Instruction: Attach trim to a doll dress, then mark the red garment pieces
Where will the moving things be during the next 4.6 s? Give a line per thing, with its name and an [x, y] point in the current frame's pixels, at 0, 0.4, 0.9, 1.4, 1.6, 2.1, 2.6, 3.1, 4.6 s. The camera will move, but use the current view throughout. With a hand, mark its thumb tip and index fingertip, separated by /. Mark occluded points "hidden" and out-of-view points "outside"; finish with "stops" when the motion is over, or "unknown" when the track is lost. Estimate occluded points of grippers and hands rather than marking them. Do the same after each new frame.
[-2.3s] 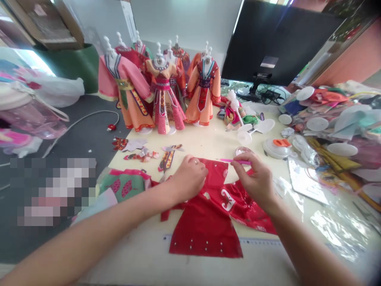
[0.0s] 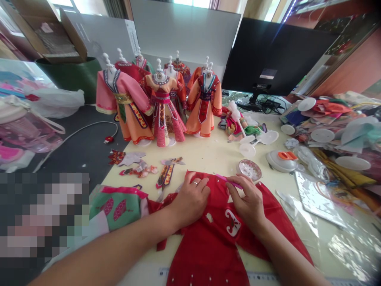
pink pen-shaped picker tool: [229, 180] [225, 179] [219, 180] [222, 180] [216, 184] [213, 187] [212, 187] [213, 187] [251, 168]
left hand: [205, 193]/[207, 193] [210, 199]/[210, 200] [215, 208]/[213, 210] [212, 206]/[212, 206] [204, 201]/[205, 199] [199, 198]/[201, 194] [200, 197]/[200, 194] [198, 194]/[200, 191] [217, 205]/[225, 205]
right hand: [231, 184]/[227, 182] [226, 182]/[219, 175] [222, 185]/[213, 177] [225, 187]/[218, 179] [223, 191]/[215, 183] [220, 193]/[209, 184] [219, 193]/[208, 185] [219, 192]/[208, 185] [247, 178]/[245, 177]

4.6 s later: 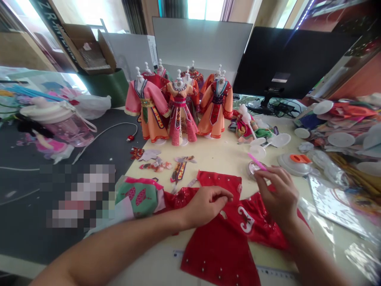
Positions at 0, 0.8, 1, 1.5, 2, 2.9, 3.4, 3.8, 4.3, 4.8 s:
pink pen-shaped picker tool: [261, 166] [276, 163] [290, 160] [300, 225] [306, 257] [361, 255] [353, 253] [355, 247] [367, 246] outside
left hand: [227, 199]/[234, 199] [224, 211]/[224, 209] [225, 209]/[222, 209] [228, 213]/[224, 209] [224, 215]/[224, 210] [229, 262]/[241, 257] [227, 267]/[238, 262] stops
right hand: [256, 176]/[254, 174] [274, 169]/[269, 169] [281, 167]/[280, 166] [295, 245]/[291, 228] outside/[300, 269] [346, 271]/[346, 256] [353, 266]/[343, 257] [344, 265]/[348, 257] [358, 260]/[357, 253] outside

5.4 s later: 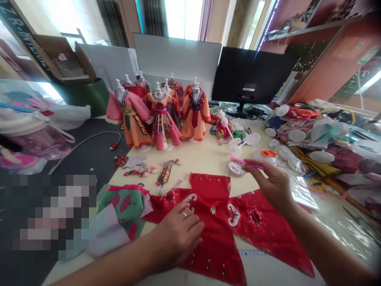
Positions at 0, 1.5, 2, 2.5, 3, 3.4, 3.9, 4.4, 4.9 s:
pink pen-shaped picker tool: [245, 163] [205, 143] [205, 142] [217, 149] [229, 170] [225, 175] [225, 175] [217, 170] [213, 171]
left hand: [201, 235]/[206, 228] [196, 233]/[199, 227] [195, 233]/[198, 227] [194, 231]/[199, 226] [193, 219]/[197, 209] [185, 205]/[189, 196] [172, 198]/[172, 193] [186, 181]/[193, 185] [190, 186]/[195, 187]
right hand: [247, 166]/[244, 162] [203, 142]/[203, 143] [204, 141]/[203, 142] [219, 149]/[217, 148] [231, 171]/[228, 170] [229, 175]/[226, 173] [228, 175]/[225, 173] [217, 171]/[215, 170] [213, 172]/[211, 171]

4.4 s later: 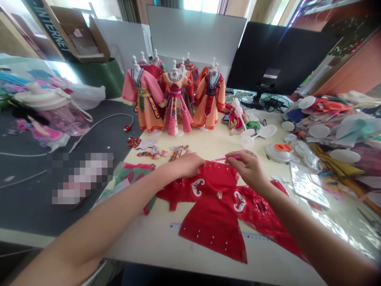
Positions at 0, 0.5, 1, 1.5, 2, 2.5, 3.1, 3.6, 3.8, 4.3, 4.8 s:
left hand: [196, 166]/[202, 170] [199, 171]/[203, 173] [199, 171]/[203, 173] [202, 171]/[203, 173] stops

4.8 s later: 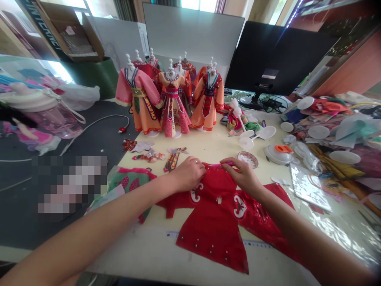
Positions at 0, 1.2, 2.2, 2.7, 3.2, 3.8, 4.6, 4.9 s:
pink pen-shaped picker tool: [223, 164] [224, 165] [232, 162] [224, 166] [219, 173] [218, 173] [225, 169] [234, 175]
left hand: [202, 175]/[202, 177] [210, 177]/[206, 175] [197, 161]/[198, 164] [200, 177]/[198, 180] [199, 178]/[199, 180] [199, 178]/[199, 180] [200, 172]/[200, 176] [196, 160]/[198, 160]
right hand: [223, 164]/[220, 164] [225, 163]/[222, 163] [230, 165]/[224, 162] [225, 170]/[218, 166] [218, 174]/[211, 172] [217, 174]/[211, 172] [227, 174]/[218, 169] [237, 180]/[228, 175]

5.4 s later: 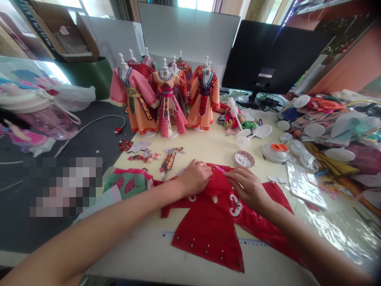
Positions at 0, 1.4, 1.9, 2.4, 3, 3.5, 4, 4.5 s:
pink pen-shaped picker tool: [227, 173] [227, 174] [249, 172] [278, 177] [301, 173] [278, 171] [263, 178] [261, 176]
left hand: [211, 177]/[210, 179] [212, 174]/[211, 175] [211, 173]/[209, 174] [214, 177]/[214, 176] [196, 192]/[203, 196] [184, 189]/[179, 195] [139, 157]/[143, 156] [110, 131]/[112, 129]
right hand: [231, 179]/[223, 176] [230, 178]/[222, 175] [253, 179]/[245, 173] [283, 185]/[275, 177] [300, 185]/[295, 175] [280, 188]/[274, 177] [270, 201]/[261, 186] [267, 196]/[258, 183]

